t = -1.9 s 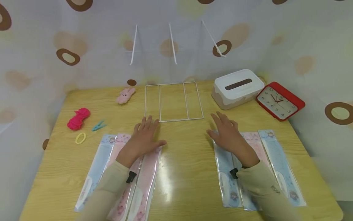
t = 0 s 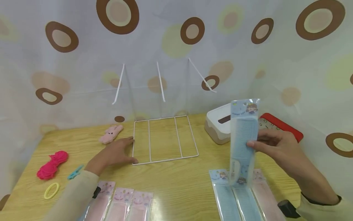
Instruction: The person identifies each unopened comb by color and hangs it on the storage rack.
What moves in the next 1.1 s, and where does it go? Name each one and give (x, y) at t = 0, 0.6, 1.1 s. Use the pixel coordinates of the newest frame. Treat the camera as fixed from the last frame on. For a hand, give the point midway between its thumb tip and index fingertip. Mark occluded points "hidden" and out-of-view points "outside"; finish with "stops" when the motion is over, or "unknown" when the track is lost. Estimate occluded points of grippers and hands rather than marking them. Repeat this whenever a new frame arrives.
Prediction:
blue comb in clear packet: (243, 142) (218, 130) (213, 126)
right hand: (250, 139) (224, 128) (219, 123)

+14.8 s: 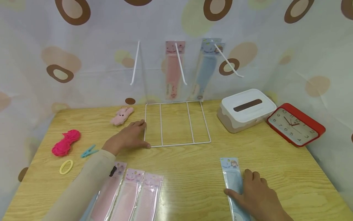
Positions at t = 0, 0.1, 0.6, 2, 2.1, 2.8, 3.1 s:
blue comb in clear packet: (235, 191) (235, 191) (240, 191) (239, 119) (238, 118) (218, 91) (213, 83)
right hand: (237, 182) (237, 182) (237, 178) (245, 103) (244, 101) (226, 82) (224, 77)

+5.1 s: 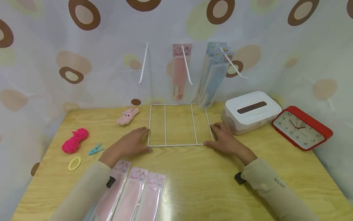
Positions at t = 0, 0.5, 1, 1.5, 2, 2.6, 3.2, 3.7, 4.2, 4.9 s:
pink comb in clear packet: (151, 201) (151, 201) (149, 201) (151, 199) (151, 199) (152, 198) (159, 182) (177, 156) (186, 128) (185, 101)
left hand: (156, 139) (159, 172) (157, 178) (163, 177) (163, 177) (164, 177) (167, 142) (177, 125) (187, 92) (186, 74)

